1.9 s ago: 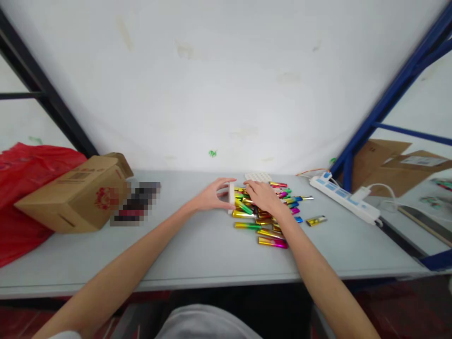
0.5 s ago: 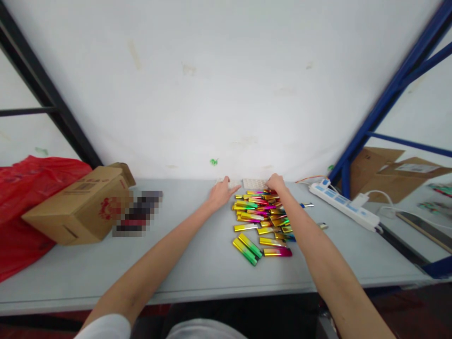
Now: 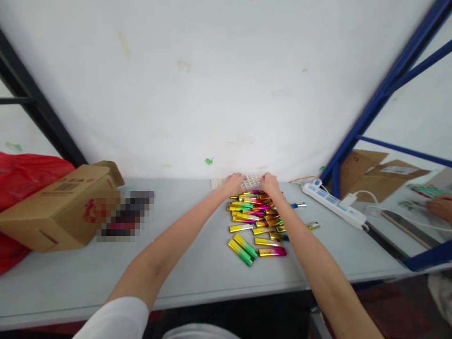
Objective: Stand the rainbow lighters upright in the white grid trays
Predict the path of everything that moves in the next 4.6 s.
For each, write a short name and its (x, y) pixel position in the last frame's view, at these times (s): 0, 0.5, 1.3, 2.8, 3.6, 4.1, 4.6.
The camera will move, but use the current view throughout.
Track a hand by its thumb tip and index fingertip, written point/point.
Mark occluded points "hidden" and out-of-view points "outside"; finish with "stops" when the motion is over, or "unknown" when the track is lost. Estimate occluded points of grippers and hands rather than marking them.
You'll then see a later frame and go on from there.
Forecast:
white grid tray: (252, 182) (212, 207) (215, 213) (213, 216) stops
green and gold lighter: (245, 246) (245, 246) (242, 187) (209, 204) (197, 203) stops
green and gold lighter: (239, 252) (239, 252) (239, 252) (239, 252) (239, 252) (238, 236) (221, 194)
left hand: (248, 191)/(247, 182) (208, 220)/(207, 207) (214, 227)/(214, 203) (205, 230)/(206, 208) stops
right hand: (263, 179)/(263, 179) (252, 228)/(251, 229) (242, 179)/(241, 183) (206, 198)/(207, 203) (220, 219)/(224, 218) (238, 236)/(240, 232) (212, 187)/(219, 200)

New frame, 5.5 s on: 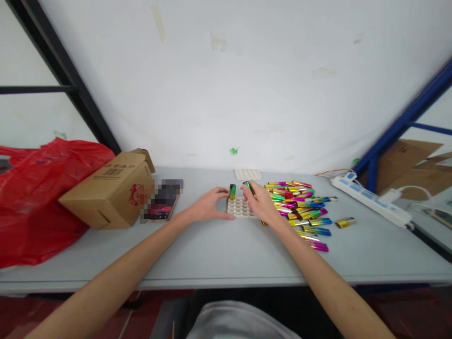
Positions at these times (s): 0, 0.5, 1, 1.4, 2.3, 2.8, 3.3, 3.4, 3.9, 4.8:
green and gold lighter: (249, 188) (237, 194) (232, 196) stops
silver and gold lighter: (268, 221) (268, 221) (268, 221) (271, 220) (253, 188) (255, 191) (249, 193) (244, 196) (233, 200) (231, 200)
right hand: (243, 186)/(245, 194) (233, 195)/(238, 199) (248, 197)/(251, 199) (277, 221)/(273, 219) (251, 173)/(250, 191) (255, 180)/(256, 197) (248, 181)/(241, 190) (242, 186)/(241, 192) (232, 198)/(235, 200) (281, 202)/(277, 199)

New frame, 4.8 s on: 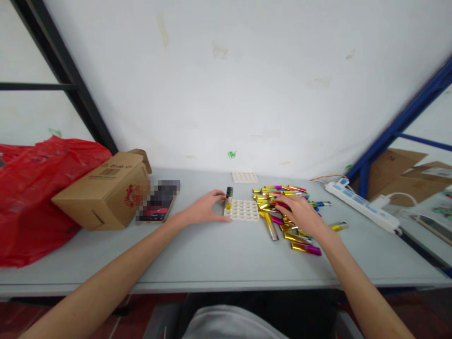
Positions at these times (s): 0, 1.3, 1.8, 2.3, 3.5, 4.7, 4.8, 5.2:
magenta and gold lighter: hidden (250, 196) (246, 193) (233, 204) (229, 205) stops
red and gold lighter: hidden hidden hidden hidden (272, 181) (250, 197) stops
right hand: (277, 205)/(273, 202) (241, 191)/(248, 204) (239, 192)/(241, 200) (229, 203)/(233, 206) (270, 179)/(268, 181) (240, 192)/(248, 206) (241, 193)/(248, 206) (239, 195)/(242, 205)

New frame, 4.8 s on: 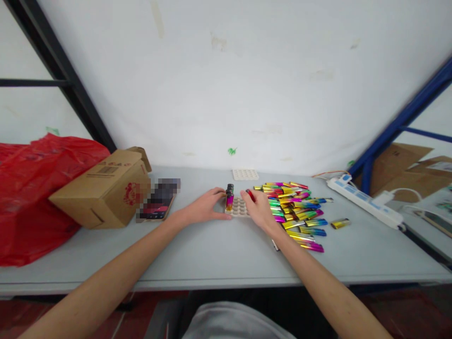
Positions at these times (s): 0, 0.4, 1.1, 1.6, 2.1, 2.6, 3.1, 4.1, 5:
red and gold lighter: (251, 195) (247, 196) (230, 205) (226, 205) stops
green and gold lighter: hidden hidden hidden hidden (271, 200) (271, 184) (255, 191) (247, 201) (240, 191)
right hand: (242, 191)/(249, 204) (239, 193)/(243, 203) (225, 206)/(233, 208) (252, 186)/(257, 195) (271, 204)/(269, 201) (273, 177)/(270, 182) (250, 177)/(254, 196) (242, 188)/(240, 190) (235, 190)/(236, 187)

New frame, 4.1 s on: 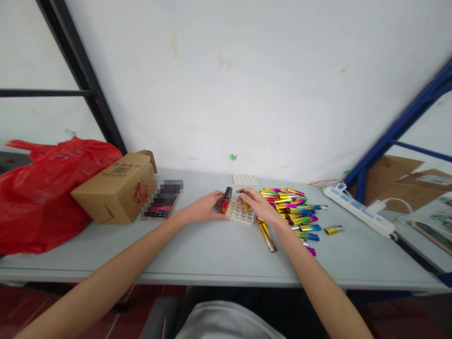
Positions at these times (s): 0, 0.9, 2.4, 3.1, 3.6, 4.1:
green and gold lighter: (244, 203) (238, 195) (234, 195) stops
silver and gold lighter: (268, 237) (268, 237) (254, 178) (251, 192) (246, 192) (236, 200)
right hand: (241, 192)/(238, 194) (234, 193)/(235, 191) (254, 171)/(254, 175) (244, 189)/(250, 202) (240, 190)/(243, 199) (234, 196)/(240, 203)

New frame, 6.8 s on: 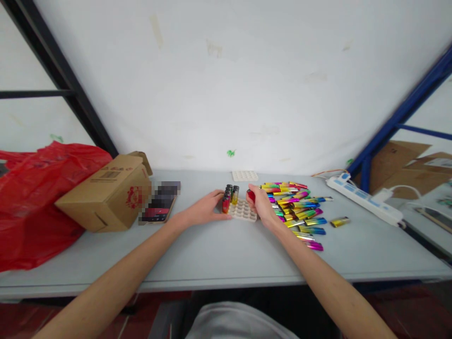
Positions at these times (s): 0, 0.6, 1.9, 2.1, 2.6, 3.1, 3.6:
red and gold lighter: (251, 196) (250, 192) (234, 201) stops
silver and gold lighter: hidden hidden hidden (283, 192) (280, 177) (255, 192) (252, 198)
right hand: (249, 184)/(253, 202) (243, 190)/(242, 194) (282, 195)/(279, 193) (280, 195)/(278, 194) (278, 177)/(276, 176) (251, 181)/(250, 192) (248, 186)/(254, 204)

